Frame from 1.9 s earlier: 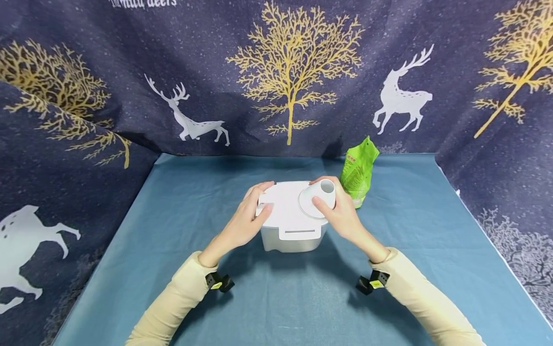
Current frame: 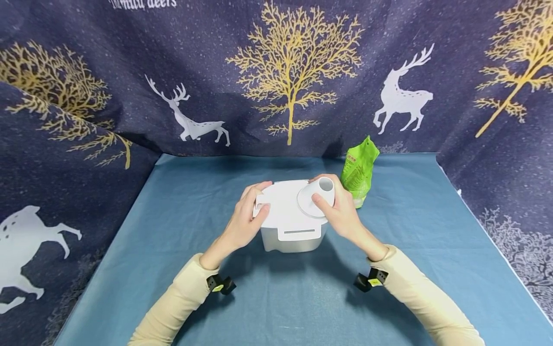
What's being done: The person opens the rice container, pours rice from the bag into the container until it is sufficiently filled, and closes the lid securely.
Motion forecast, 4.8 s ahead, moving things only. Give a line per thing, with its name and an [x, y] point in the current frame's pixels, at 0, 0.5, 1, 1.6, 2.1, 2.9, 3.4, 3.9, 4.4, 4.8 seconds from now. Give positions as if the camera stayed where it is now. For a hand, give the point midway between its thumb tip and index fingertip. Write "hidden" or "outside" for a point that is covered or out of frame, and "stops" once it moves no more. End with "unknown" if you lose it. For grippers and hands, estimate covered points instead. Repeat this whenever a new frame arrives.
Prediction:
white container lid with spout: [292, 204] [292, 204] [293, 204] [287, 203] [279, 198] [256, 191] [245, 187] [238, 185] [232, 184] [224, 184]
left hand: [265, 206] [267, 207] [266, 207] [262, 206] [253, 201] [229, 196] [219, 192] [212, 191] [207, 191] [200, 190]
right hand: [312, 188] [313, 188] [314, 187] [309, 186] [319, 178] [308, 192] stops

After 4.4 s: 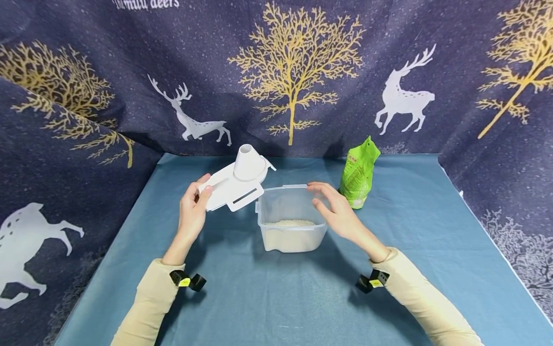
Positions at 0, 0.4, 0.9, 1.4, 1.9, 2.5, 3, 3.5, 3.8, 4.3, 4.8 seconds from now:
white container lid with spout: [233, 184] [225, 184] [215, 184] [210, 188] [205, 192] [204, 196] [205, 198] [204, 204] [203, 208] stops
left hand: [209, 190] [201, 189] [192, 188] [188, 193] [182, 194] [182, 198] [182, 201] [182, 214] [180, 220] [179, 221] [182, 213]

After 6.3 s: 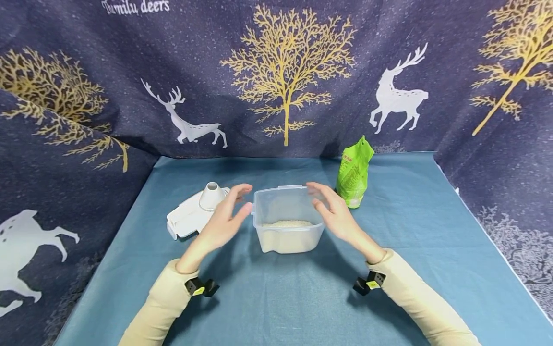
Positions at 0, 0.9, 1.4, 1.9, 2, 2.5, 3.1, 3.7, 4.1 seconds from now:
left hand: [249, 195] [267, 194] stops
right hand: [309, 191] [345, 190] [370, 184] [369, 186] [366, 186] [354, 188] [350, 189] [350, 184] [349, 185]

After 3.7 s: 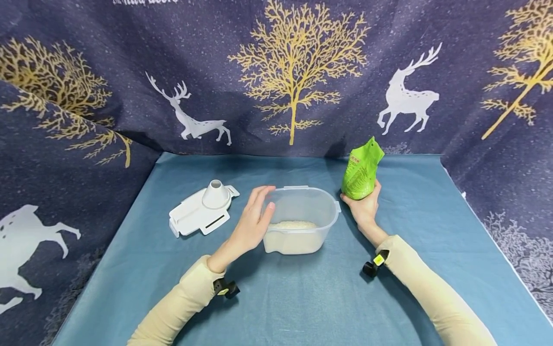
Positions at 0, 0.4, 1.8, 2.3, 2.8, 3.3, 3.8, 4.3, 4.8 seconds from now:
right hand: [356, 186] [355, 186] [354, 189] [354, 191] [353, 195] stops

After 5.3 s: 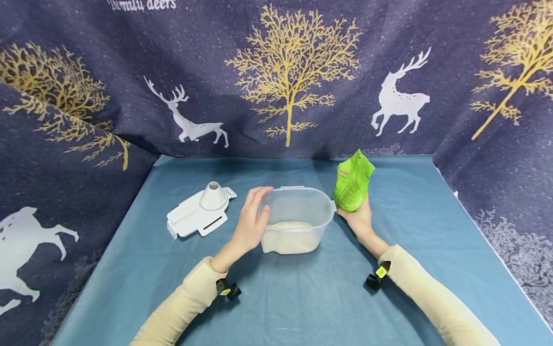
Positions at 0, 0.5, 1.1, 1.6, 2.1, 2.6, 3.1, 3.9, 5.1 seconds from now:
green rice bag: [353, 183] [353, 185] [353, 185] [351, 187] [351, 191] [351, 191] [351, 191] [350, 193] [349, 197]
right hand: [346, 198] [344, 202] [344, 202] [343, 202] [342, 205] [342, 205] [342, 205] [341, 207] [342, 211]

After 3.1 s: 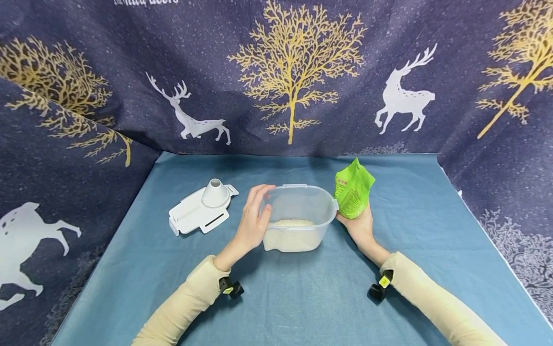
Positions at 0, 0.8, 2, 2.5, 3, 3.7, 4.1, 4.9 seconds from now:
green rice bag: [353, 189] [353, 192] [352, 195] [353, 195] [351, 195] [361, 189] [365, 187] [381, 179]

